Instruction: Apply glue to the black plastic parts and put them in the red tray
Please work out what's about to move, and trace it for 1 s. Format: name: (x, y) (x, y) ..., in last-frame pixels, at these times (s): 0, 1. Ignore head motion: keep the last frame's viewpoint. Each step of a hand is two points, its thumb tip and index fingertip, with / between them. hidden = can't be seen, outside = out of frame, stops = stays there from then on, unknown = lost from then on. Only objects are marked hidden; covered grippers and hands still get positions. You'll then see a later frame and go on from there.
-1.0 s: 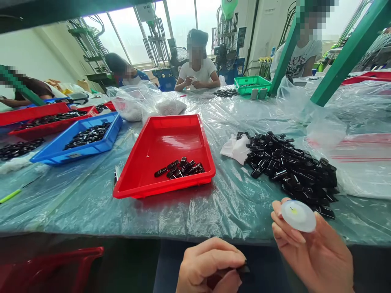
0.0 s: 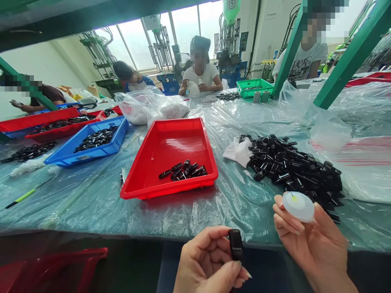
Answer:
small black plastic part: (236, 244) (177, 173)
left hand: (248, 262)/(235, 234) (180, 171)/(182, 165)

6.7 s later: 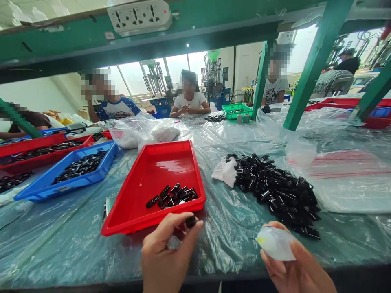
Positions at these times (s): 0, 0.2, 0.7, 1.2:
white glue bottle with yellow nozzle: (277, 243) (292, 233) (304, 227) (304, 226)
small black plastic part: (190, 221) (173, 187) (179, 190) hidden
left hand: (198, 224)/(195, 220) (178, 188)/(175, 185) (194, 187)/(191, 183) (266, 199)/(264, 193)
right hand: (294, 239)/(270, 230) (309, 228)/(285, 221) (321, 222)/(296, 215) (321, 221)/(297, 215)

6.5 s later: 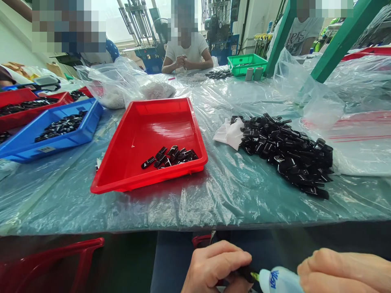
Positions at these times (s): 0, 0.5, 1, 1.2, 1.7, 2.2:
white glue bottle with yellow nozzle: hidden hidden (296, 194) (291, 182) stops
small black plastic part: (246, 273) (242, 270) (176, 194) (151, 150) hidden hidden
left hand: (246, 280)/(257, 260) (245, 279)/(255, 263) (172, 184)/(172, 172) (156, 156)/(154, 152) (238, 155)/(241, 161) (246, 143)/(242, 137)

